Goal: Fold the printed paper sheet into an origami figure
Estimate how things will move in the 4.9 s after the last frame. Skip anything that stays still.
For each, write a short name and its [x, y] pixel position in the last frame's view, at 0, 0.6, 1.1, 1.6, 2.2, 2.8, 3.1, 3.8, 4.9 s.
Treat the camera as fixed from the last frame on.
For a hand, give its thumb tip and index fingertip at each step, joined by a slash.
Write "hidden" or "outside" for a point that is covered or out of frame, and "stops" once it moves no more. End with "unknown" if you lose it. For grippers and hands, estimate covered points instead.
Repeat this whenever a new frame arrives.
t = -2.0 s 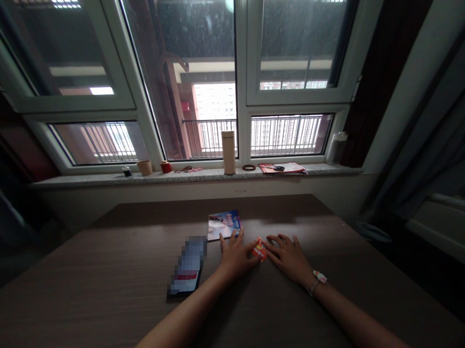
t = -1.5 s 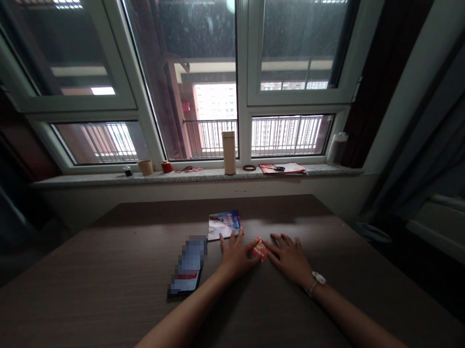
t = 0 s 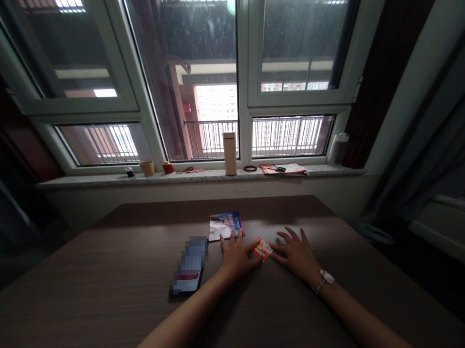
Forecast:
right hand: [271, 254]/[270, 245] [271, 252]/[266, 243] [269, 250]/[263, 240] [267, 249]/[263, 238] [269, 251]/[262, 241] [269, 251]/[260, 242] [269, 251]/[259, 243] unknown

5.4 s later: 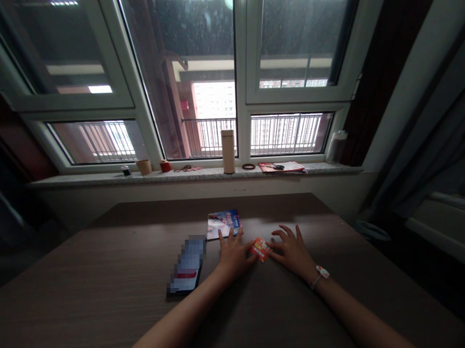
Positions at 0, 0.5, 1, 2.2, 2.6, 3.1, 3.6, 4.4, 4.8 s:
folded orange and white printed paper: [260, 249] [260, 249] [259, 249] [266, 238] [259, 242] [259, 246] [259, 248] stops
left hand: [259, 255]/[257, 240] [258, 256]/[257, 240] [256, 257]/[253, 242] [252, 249]/[252, 234] [250, 245]/[251, 238] [255, 251]/[254, 239] [251, 248]/[254, 239] [258, 254]/[256, 239] [260, 254]/[257, 239]
right hand: [268, 252]/[266, 246] [271, 251]/[274, 254] [269, 251]/[266, 246] [274, 239]/[270, 230] [267, 253]/[263, 251] [267, 252]/[262, 250] [267, 252]/[261, 247] [264, 249]/[258, 242] [264, 248]/[257, 238]

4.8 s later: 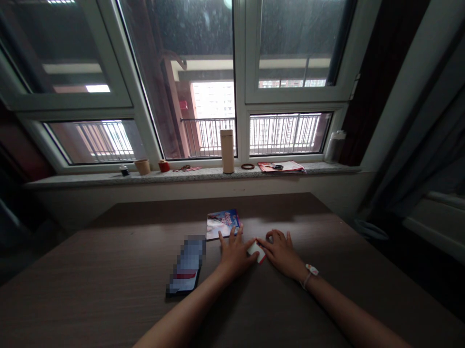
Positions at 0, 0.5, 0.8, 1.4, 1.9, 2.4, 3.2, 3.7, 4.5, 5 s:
left hand: [259, 254]/[256, 239] [259, 254]/[255, 239] [258, 254]/[255, 238] [259, 254]/[255, 238] [258, 256]/[255, 240] [256, 254]/[253, 252] [253, 254]/[250, 246] stops
right hand: [263, 248]/[256, 238] [264, 250]/[262, 245] [266, 252]/[269, 252] [265, 253]/[255, 247] [265, 252]/[257, 247] [265, 252]/[257, 247] [265, 253]/[256, 246] [266, 254]/[263, 241] stops

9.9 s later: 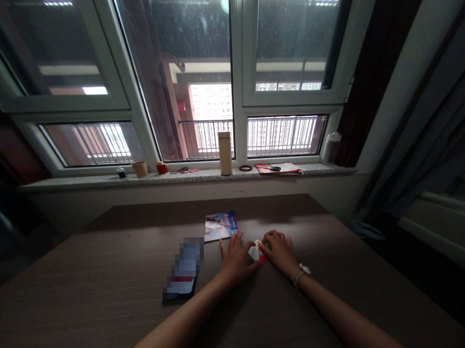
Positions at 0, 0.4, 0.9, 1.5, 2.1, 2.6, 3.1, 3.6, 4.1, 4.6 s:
right hand: [261, 242]/[263, 245] [261, 242]/[264, 246] [267, 244]/[265, 244] [267, 247]/[265, 248] [268, 245]/[266, 246] [266, 246]/[265, 249] [265, 249]/[266, 252] [264, 253]/[266, 252] [262, 258]/[266, 251] [261, 263]/[266, 251]

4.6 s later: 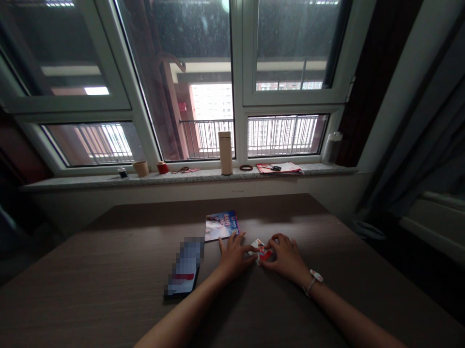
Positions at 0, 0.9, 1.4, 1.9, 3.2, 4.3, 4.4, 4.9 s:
right hand: [262, 262]/[267, 250] [263, 259]/[267, 249] [261, 265]/[266, 250] [264, 250]/[266, 250] [264, 256]/[266, 247] [266, 244]/[267, 244] stops

